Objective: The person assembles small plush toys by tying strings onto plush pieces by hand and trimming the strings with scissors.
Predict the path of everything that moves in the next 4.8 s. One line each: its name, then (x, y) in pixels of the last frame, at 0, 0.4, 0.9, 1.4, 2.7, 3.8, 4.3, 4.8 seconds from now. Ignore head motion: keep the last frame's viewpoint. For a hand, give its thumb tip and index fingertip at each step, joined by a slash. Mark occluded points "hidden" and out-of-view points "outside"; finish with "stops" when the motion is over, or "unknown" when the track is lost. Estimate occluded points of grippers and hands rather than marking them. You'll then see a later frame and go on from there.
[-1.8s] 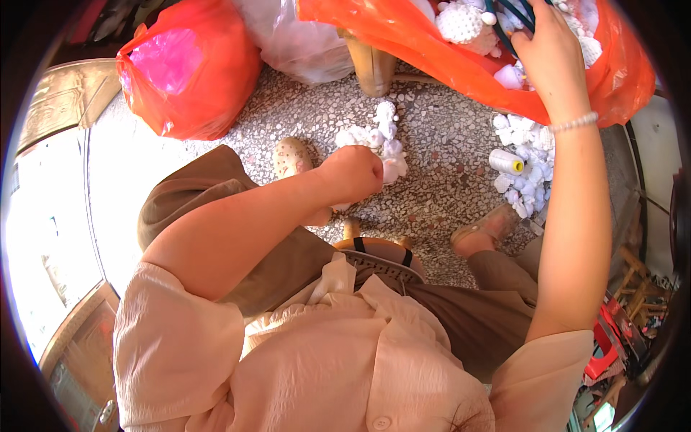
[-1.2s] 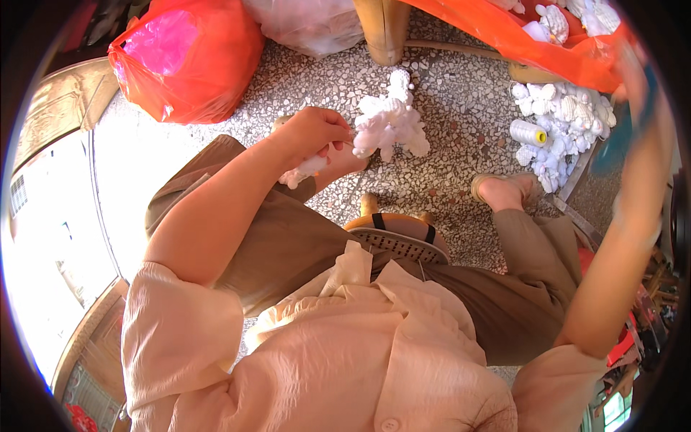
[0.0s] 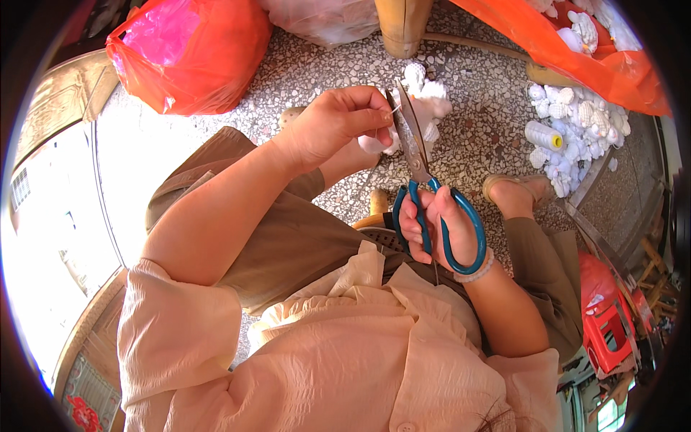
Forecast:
teal-handled scissors: (424, 181) (469, 183) hidden hidden hidden hidden hidden hidden
string of white plush snowmen: (416, 110) (400, 105) (396, 109) (338, 105) (209, 252) (176, 284) (252, 347) (242, 262)
single white plush snowman: hidden hidden hidden hidden (148, 274) (155, 300) (174, 291) (210, 314)
left hand: (388, 117)/(389, 123) (383, 110)/(385, 117) (366, 115)/(365, 122) (309, 101)/(307, 109) (187, 273)/(182, 265) (125, 311)/(130, 315) (142, 302)/(151, 309) (196, 325)/(201, 325)
right hand: (443, 184)/(414, 217) (436, 194)/(452, 197) unknown

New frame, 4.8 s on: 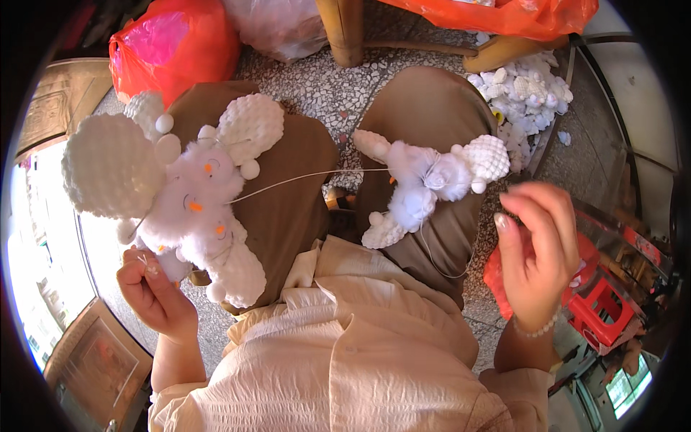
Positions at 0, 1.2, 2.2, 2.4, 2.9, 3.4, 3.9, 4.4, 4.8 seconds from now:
string of white plush snowmen: (200, 200) (357, 149) (423, 179) (345, 221) (393, 168) stops
single white plush snowman: (164, 259) (226, 301) (235, 275) (226, 266) (229, 267) (232, 265) (229, 281) (227, 281) (230, 232)
left hand: (149, 269)/(155, 270) (193, 321)/(191, 309) (239, 217)/(246, 218) (223, 202)/(232, 205) (246, 200)/(261, 199) (256, 201)/(265, 210) (262, 222)/(272, 227) (259, 225)/(272, 231) (241, 232)/(235, 229)
right hand: (510, 216)/(508, 200) (274, 265)/(225, 208) (324, 242)/(312, 213) (304, 213)/(291, 173) (263, 171)/(273, 164) (274, 162)/(275, 137) (262, 229)/(281, 165) (266, 202)/(286, 182) (267, 155)/(276, 181)

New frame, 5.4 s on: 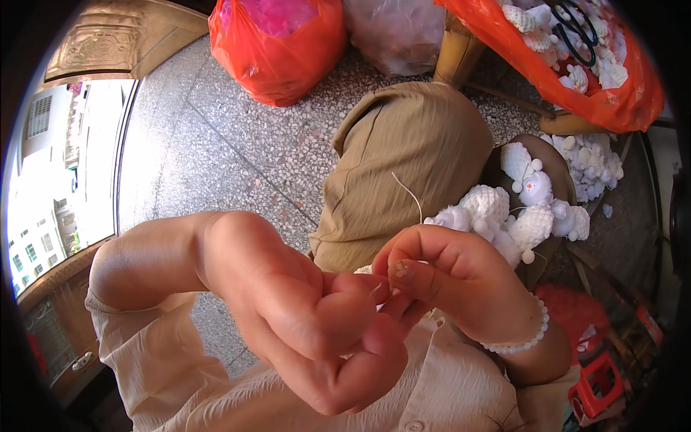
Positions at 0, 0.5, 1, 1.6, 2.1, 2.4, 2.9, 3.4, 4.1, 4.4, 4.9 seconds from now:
single white plush snowman: (365, 272) (372, 262) (390, 238) (389, 232) (388, 230) (388, 231) (382, 241) (382, 244) (365, 251) (359, 272) hidden
left hand: (399, 283)/(366, 312) (381, 290)/(380, 287) (375, 280)/(382, 266) (366, 259)/(381, 250) (369, 249)/(377, 244) (371, 242)/(382, 241) (375, 259)/(379, 239) (367, 259)/(367, 246) (361, 263)/(363, 251) (336, 264)/(353, 250) (361, 225)/(375, 194)
right hand: (394, 265)/(376, 275) (402, 267)/(403, 273) (389, 267)/(405, 259) (398, 261)/(398, 246) (397, 251)/(393, 234) (405, 245)/(403, 235) (404, 243)/(405, 235) (405, 246)/(397, 232) (399, 256)/(394, 243) (377, 276)/(381, 257) unknown

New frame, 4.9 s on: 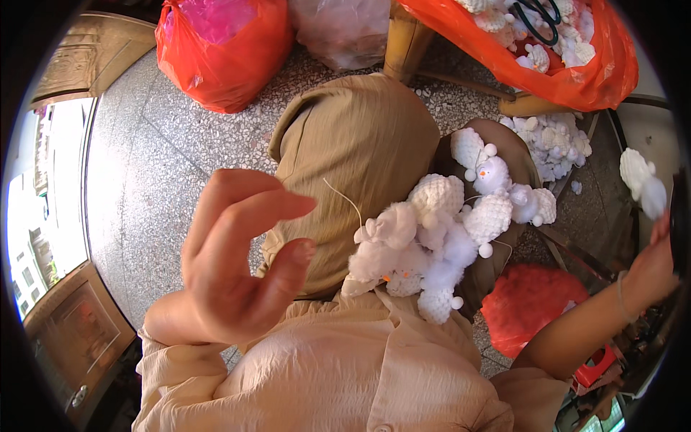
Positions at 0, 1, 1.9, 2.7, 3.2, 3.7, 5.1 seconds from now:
string of white plush snowmen: (437, 238) (384, 259) (370, 258) (435, 248) (439, 248) (482, 217) (485, 219)
left hand: (294, 238)/(301, 206) (342, 262)/(344, 263) (302, 296)/(310, 288) (498, 216)/(487, 147) (460, 216)/(481, 166) (450, 223)/(470, 189) (520, 182)/(505, 130)

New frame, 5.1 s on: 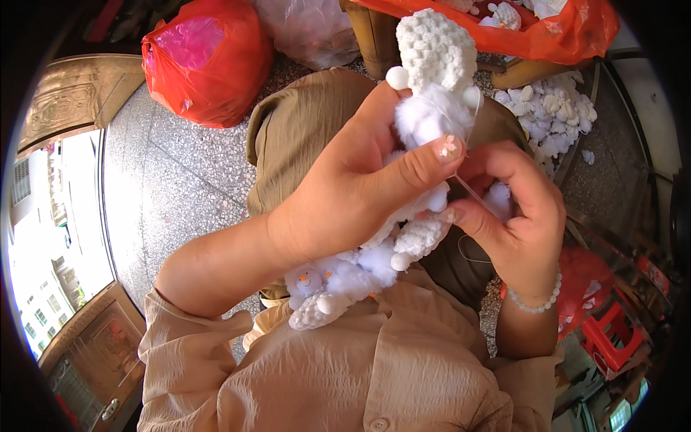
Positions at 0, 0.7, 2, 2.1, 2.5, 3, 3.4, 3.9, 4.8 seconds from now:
string of white plush snowmen: (416, 194) (440, 192) (375, 192) (377, 190) (357, 178) (356, 183) (357, 183) (322, 183) (353, 229)
left hand: (458, 143)/(453, 93) (439, 205)/(456, 125) (401, 142)/(412, 97) (397, 140)/(412, 95) (371, 113)/(391, 79) (351, 100)/(372, 62) (367, 117)/(397, 94) (289, 106)/(339, 93) (396, 204)/(402, 87)
right hand: (447, 219)/(468, 146) (540, 131)/(492, 108) (521, 179)/(555, 100) (473, 172)/(512, 90) (464, 265)/(468, 255) (544, 280)/(536, 283) (518, 190)/(526, 156) (502, 158)/(499, 143) (452, 195)/(423, 163)

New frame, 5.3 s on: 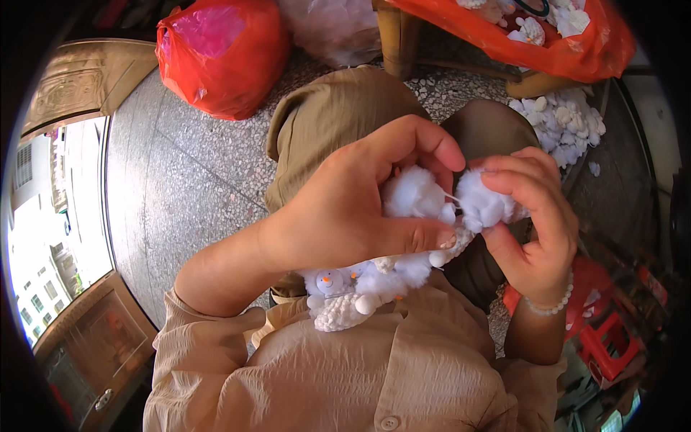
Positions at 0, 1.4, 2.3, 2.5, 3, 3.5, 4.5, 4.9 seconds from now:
string of white plush snowmen: (416, 216) (454, 238) (478, 195) (481, 196) (478, 198) (448, 192) (473, 239) (487, 236)
left hand: (447, 238)/(452, 164) (435, 170)/(456, 155) (458, 211)/(432, 101) (480, 231)/(482, 120) (429, 115)/(481, 66) (437, 173)/(427, 113) (460, 256)/(466, 221) (464, 255)/(528, 183)
right hand: (495, 211)/(495, 174) (519, 188)/(497, 162) (538, 196)/(537, 153) (538, 204)/(550, 156) (531, 180)/(559, 133) (533, 192)/(574, 159) (514, 275)/(570, 266) (544, 256)/(588, 207)

